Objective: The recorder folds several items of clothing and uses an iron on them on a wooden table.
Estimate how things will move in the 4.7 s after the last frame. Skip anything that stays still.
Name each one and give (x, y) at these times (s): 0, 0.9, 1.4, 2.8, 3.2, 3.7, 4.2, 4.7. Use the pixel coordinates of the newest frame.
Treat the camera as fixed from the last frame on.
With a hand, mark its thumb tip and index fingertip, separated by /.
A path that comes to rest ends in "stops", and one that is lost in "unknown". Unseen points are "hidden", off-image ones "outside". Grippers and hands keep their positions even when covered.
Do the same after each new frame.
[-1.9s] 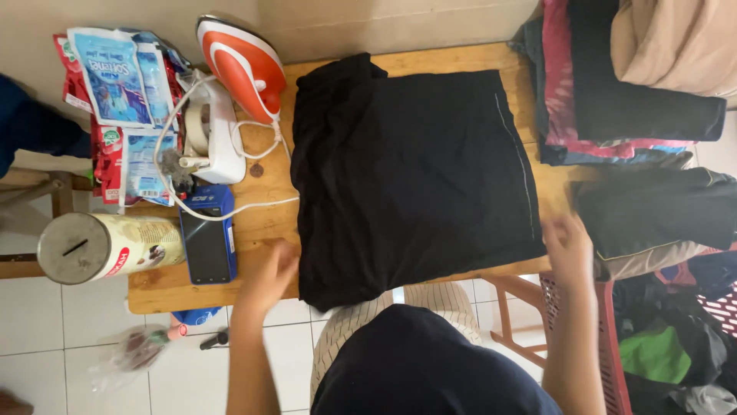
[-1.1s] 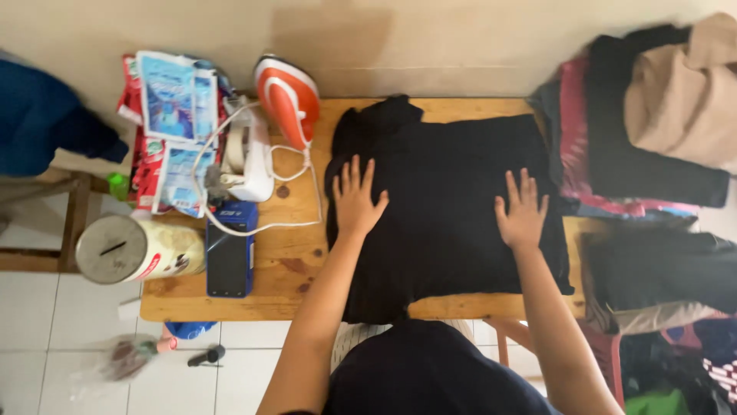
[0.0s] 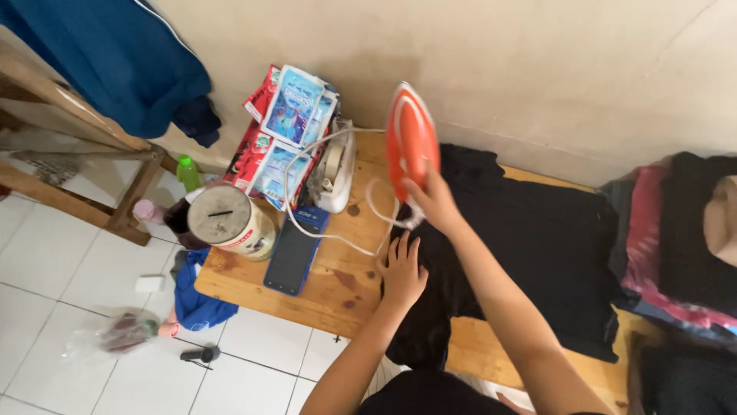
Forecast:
black shirt: (512, 248) (512, 248) (512, 248) (496, 262) (476, 268) (489, 276) stops
orange and white iron: (411, 148) (460, 234) (557, 292) (446, 329) (520, 317) (463, 261) (547, 252) (599, 321)
left hand: (421, 269)/(417, 240) (427, 241)/(424, 217) (425, 242)/(420, 217) (410, 245)/(404, 220) (391, 290)/(385, 261) (414, 248)/(411, 223) stops
right hand: (408, 182)/(414, 160) (459, 211)/(459, 222) (569, 272)/(559, 280) (450, 313)/(449, 310) (518, 307)/(516, 315) (453, 238)/(461, 241) (551, 222)/(548, 230) (607, 297)/(599, 306)

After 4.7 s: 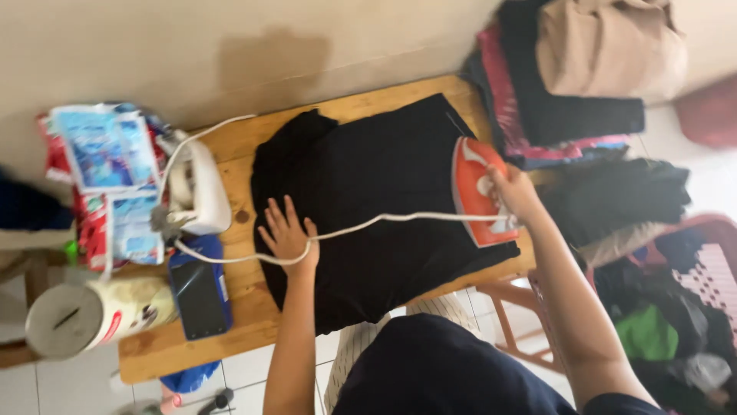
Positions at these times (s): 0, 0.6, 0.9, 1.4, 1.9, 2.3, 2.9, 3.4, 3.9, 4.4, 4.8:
black shirt: (380, 202) (380, 202) (380, 202) (380, 202) (380, 202) (380, 202) (387, 207) (374, 206) (401, 208) (377, 191) (384, 178)
orange and white iron: (484, 193) (456, 206) (479, 224) (404, 206) (205, 129) (195, 146) (213, 143) stops
left hand: (308, 220)/(286, 196) (314, 215)/(294, 191) (315, 217)/(297, 191) (309, 251)/(305, 203) (257, 244)/(236, 232) (274, 225)/(273, 218) (294, 151)/(287, 140) (277, 322)/(281, 327) (326, 348)/(321, 342) (285, 244)/(290, 243) (309, 249)/(306, 248)
right hand: (486, 165)/(486, 175) (446, 191)/(450, 197) (481, 209)/(483, 216) (435, 200)/(422, 203) (226, 180)/(220, 150) (218, 192)/(219, 173) (436, 152)/(438, 126) (506, 240)/(512, 232) (517, 277)/(517, 280) (490, 206)/(482, 204) (438, 224)/(430, 218)

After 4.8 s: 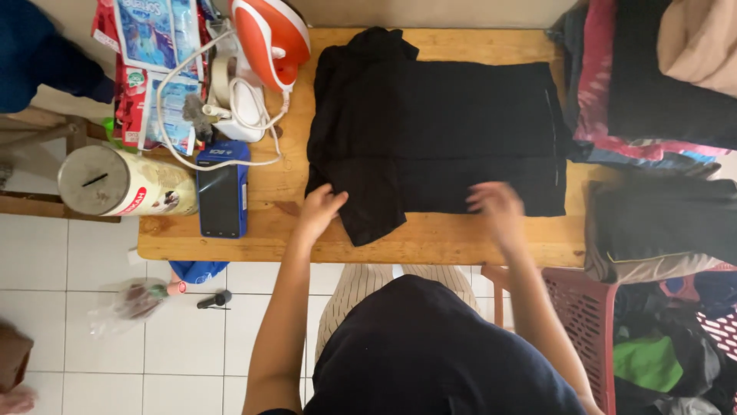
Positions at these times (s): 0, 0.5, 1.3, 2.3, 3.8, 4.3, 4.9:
black shirt: (438, 136) (435, 147) (445, 154) (430, 189) (439, 171) (464, 170) (442, 170)
left hand: (344, 192)/(341, 190) (347, 190)/(330, 169) (348, 75)/(324, 61) (345, 153)/(337, 136) (360, 208)/(358, 201) (370, 114)/(366, 108) (368, 222)/(364, 217)
right hand: (486, 197)/(479, 189) (400, 183)/(403, 181) (534, 75)/(542, 61) (417, 138)/(419, 134) (404, 210)/(403, 197) (417, 135)/(425, 125) (409, 225)/(412, 215)

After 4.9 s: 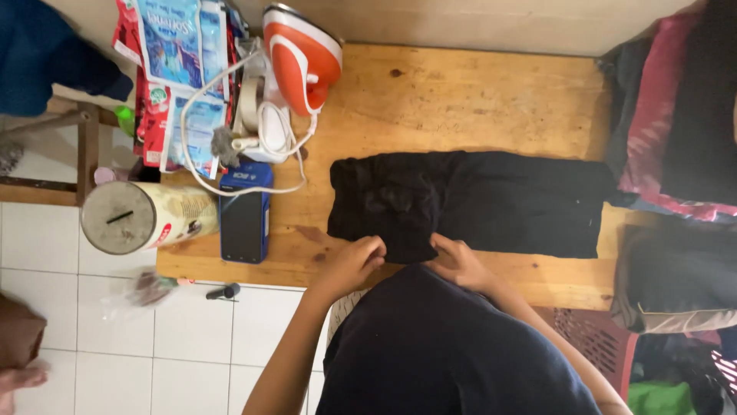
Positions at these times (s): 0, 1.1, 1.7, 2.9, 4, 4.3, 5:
black shirt: (466, 204) (473, 207) (459, 196) (447, 190) (469, 184) (466, 180) (460, 174)
left hand: (385, 261)/(380, 255) (352, 204)/(352, 199) (373, 212)/(371, 190) (379, 174)/(355, 139) (363, 47)/(360, 33) (394, 156)/(397, 137) (374, 227)/(367, 226)
right hand: (427, 263)/(430, 252) (413, 207)/(420, 172) (463, 87)/(467, 69) (492, 52)/(501, 32) (581, 154)/(599, 146) (534, 185)/(540, 172) (558, 224)/(563, 223)

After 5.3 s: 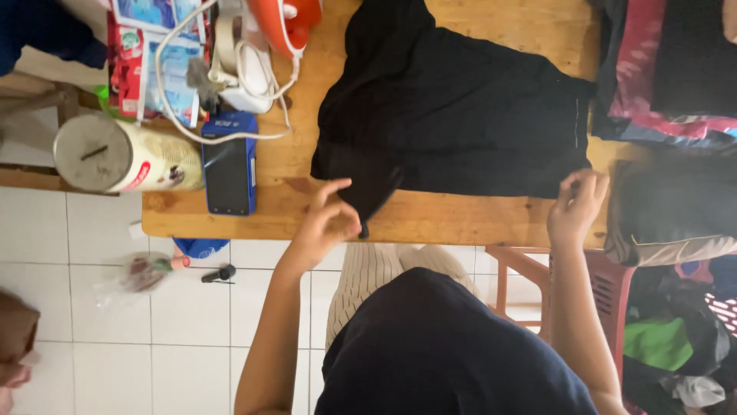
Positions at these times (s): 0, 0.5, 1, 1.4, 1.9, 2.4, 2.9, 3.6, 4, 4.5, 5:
black shirt: (449, 115) (450, 115) (452, 152) (456, 162) (452, 151) (451, 129) (450, 123) (448, 112) (473, 107) (464, 112) (447, 113)
left hand: (360, 223)/(351, 220) (353, 267)/(336, 237) (327, 271)/(328, 270) (343, 295)/(352, 278) (335, 274)/(343, 268) (325, 176)/(333, 174) (351, 143)/(349, 136) (378, 145)/(375, 119) (337, 90)/(334, 69) (348, 76)/(347, 66) (347, 175)/(338, 160)
right hand: (565, 185)/(568, 182) (554, 211)/(562, 209) (579, 215)/(582, 217) (585, 235)/(586, 236) (563, 251)/(569, 254) (598, 195)/(596, 200) (495, 159)/(503, 147) (393, 135)/(389, 119) (415, 80)/(411, 70) (402, 73)/(401, 59) (400, 170)/(402, 153)

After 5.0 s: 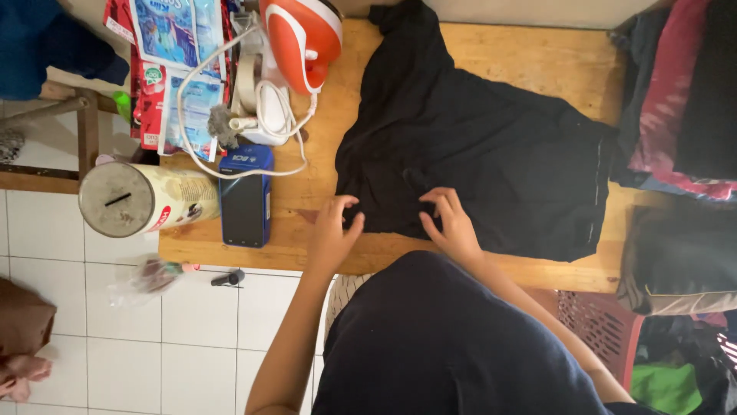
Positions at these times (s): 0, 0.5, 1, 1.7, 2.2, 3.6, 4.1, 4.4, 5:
black shirt: (472, 161) (471, 163) (468, 164) (474, 188) (466, 199) (483, 214) (475, 211) (469, 202) (483, 200)
left hand: (365, 219)/(357, 203) (367, 208)/(358, 205) (375, 141)/(365, 119) (353, 130)/(343, 111) (374, 179)/(364, 174) (377, 193)/(379, 174) (369, 144)/(365, 127) (347, 123)/(335, 120) (316, 215)/(319, 210)
right hand: (420, 216)/(423, 199) (419, 199)/(422, 198) (559, 139)/(587, 115) (621, 206)/(629, 198) (513, 183)/(513, 177) (433, 204)/(437, 169) (387, 231)/(393, 186) (387, 230)/(392, 184) (428, 182)/(414, 175)

